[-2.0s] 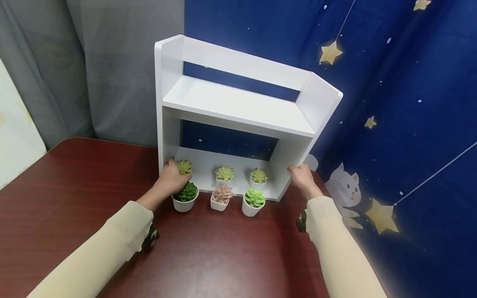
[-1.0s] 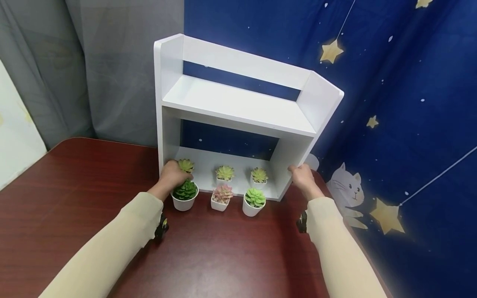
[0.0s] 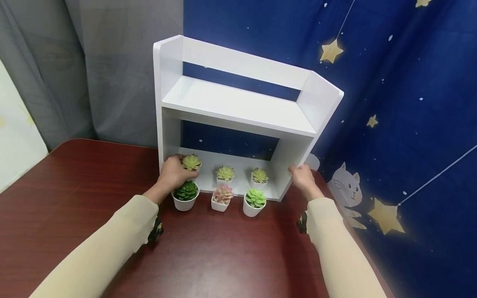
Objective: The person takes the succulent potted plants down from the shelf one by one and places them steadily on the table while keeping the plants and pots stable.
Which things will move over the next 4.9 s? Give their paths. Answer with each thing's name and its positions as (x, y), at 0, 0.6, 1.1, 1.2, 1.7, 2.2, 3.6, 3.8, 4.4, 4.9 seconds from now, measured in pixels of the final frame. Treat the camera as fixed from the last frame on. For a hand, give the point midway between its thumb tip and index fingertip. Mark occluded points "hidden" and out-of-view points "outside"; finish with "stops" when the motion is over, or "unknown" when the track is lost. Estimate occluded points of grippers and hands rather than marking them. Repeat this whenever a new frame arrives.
yellow-green succulent in square white pot: (192, 165) (190, 165) (168, 171) (164, 175) (161, 195) (175, 216) (197, 215) stops
left hand: (186, 167) (185, 166) (165, 173) (162, 177) (160, 197) (175, 219) (195, 219) (196, 219) (182, 213) (186, 182)

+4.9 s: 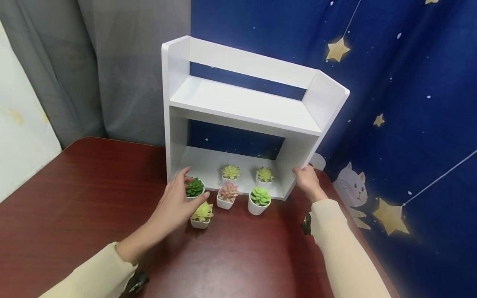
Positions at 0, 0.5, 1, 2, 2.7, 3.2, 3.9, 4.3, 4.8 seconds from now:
left hand: (193, 180) (209, 169) (216, 166) (222, 178) (223, 176) (224, 173) (228, 174) (228, 176) (228, 183)

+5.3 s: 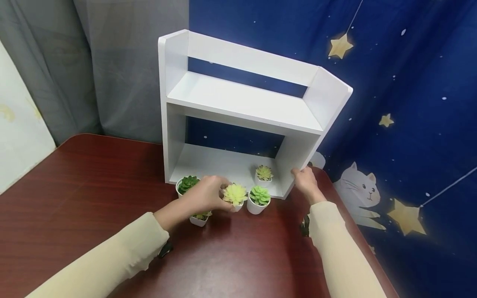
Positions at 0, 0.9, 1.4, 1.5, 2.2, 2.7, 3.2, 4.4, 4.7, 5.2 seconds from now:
yellow-green succulent in square white pot: (235, 197) (239, 213) (240, 217) stops
left hand: (230, 199) (233, 218) (232, 224) (232, 224) (227, 226) (232, 225) (252, 192) (258, 178) stops

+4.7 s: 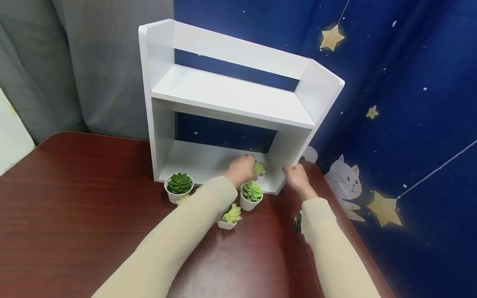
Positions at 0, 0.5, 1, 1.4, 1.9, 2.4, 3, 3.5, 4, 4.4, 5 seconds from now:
yellow-green succulent in round white pot: (259, 170) (259, 170) (259, 171) (259, 172) (261, 171) (263, 167) (264, 171) (268, 187) (269, 202) (270, 213) (272, 221)
left hand: (251, 174) (250, 176) (249, 177) (251, 176) (252, 175) (254, 173) (255, 180) (260, 192) (259, 209) (258, 220) (259, 229)

